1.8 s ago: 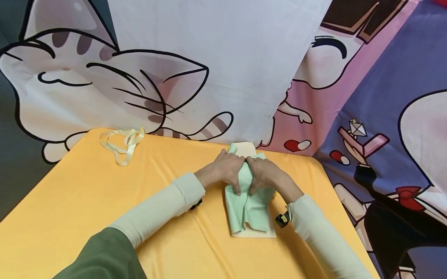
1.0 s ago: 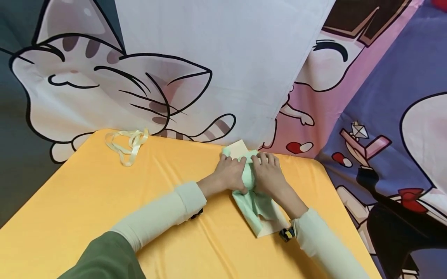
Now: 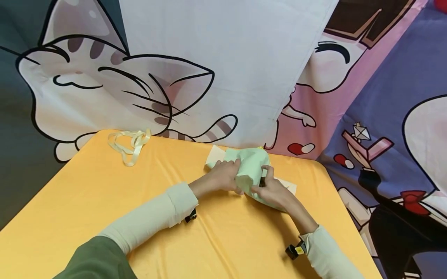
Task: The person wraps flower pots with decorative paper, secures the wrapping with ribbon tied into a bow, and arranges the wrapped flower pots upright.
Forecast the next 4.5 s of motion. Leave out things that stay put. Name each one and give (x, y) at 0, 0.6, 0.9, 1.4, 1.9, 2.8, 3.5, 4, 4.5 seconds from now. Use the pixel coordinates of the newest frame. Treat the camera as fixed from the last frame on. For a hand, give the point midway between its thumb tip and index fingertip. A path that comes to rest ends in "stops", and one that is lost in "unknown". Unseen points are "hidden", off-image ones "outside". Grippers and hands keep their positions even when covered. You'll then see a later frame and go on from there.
flower pot wrapped in mint green paper: (250, 167) (247, 165) (238, 163) (217, 158) (210, 157) (210, 155) (210, 154) (211, 153) (207, 154)
left hand: (241, 181) (238, 177) (229, 174) (209, 172) (202, 172) (199, 166) (194, 163) (197, 162) (168, 153)
right hand: (256, 177) (252, 175) (242, 172) (222, 167) (215, 167) (212, 154) (208, 156) stops

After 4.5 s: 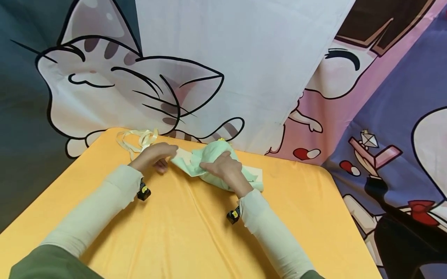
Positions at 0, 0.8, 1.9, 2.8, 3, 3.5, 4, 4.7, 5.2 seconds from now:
flower pot wrapped in mint green paper: (213, 156) (211, 156) (212, 157) (215, 163) (215, 164) (220, 164) stops
left hand: (175, 153) (193, 150) (201, 152) (207, 148) (206, 149) (213, 148) (220, 150) (224, 154) (221, 152)
right hand: (215, 157) (215, 157) (214, 156) (220, 161) (220, 161) (223, 161) (226, 162) (228, 157) (228, 150)

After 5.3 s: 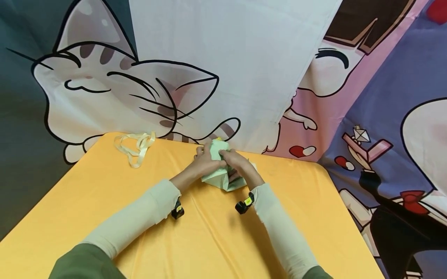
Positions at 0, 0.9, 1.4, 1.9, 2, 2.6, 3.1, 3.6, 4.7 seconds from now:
flower pot wrapped in mint green paper: (219, 159) (225, 163) stops
right hand: (224, 151) (224, 149) (228, 150) (247, 174) (245, 175) (239, 167) (239, 158) (241, 158) (235, 158)

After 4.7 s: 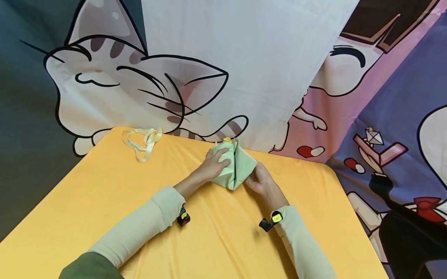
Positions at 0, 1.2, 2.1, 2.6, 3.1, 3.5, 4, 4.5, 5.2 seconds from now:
flower pot wrapped in mint green paper: (233, 164) (222, 164) stops
left hand: (229, 153) (222, 142) (219, 139) (209, 136) (222, 162) (221, 163) (221, 163) (220, 162) (217, 165)
right hand: (242, 157) (224, 152) (224, 153) (223, 153) (224, 153) (222, 153) (222, 153) (223, 152) (225, 159)

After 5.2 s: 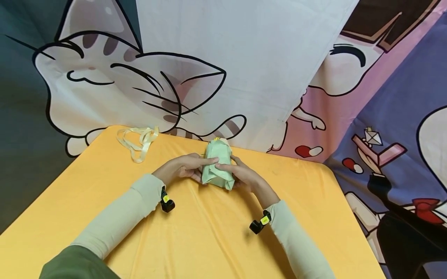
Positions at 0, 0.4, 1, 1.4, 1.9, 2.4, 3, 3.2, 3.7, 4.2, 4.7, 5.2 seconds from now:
flower pot wrapped in mint green paper: (218, 164) (218, 167) (216, 184) stops
pale yellow satin ribbon: (145, 141) (145, 141) (145, 141) (145, 141) (131, 140) (141, 140) (153, 145) (157, 149) (157, 149) (157, 149) (161, 153) (180, 157)
left hand: (215, 166) (215, 169) (214, 188) (210, 184) (161, 142) (173, 143) (209, 150) (200, 148) (211, 188) stops
right hand: (222, 160) (225, 161) (223, 179) (221, 181) (221, 182) (221, 181) (221, 181) (221, 180) (219, 181) (230, 173) (228, 163) (268, 169)

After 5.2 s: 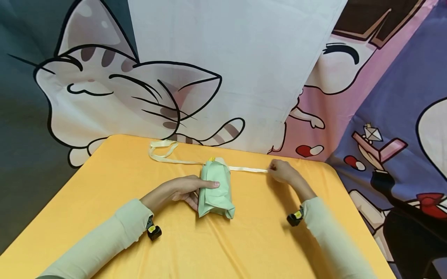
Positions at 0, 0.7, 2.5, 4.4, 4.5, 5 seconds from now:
pale yellow satin ribbon: (180, 162) (193, 163) (196, 164) (192, 162) stops
left hand: (214, 192) (213, 192) (180, 157) unknown
right hand: (269, 171) (312, 179) (217, 191) (219, 188) stops

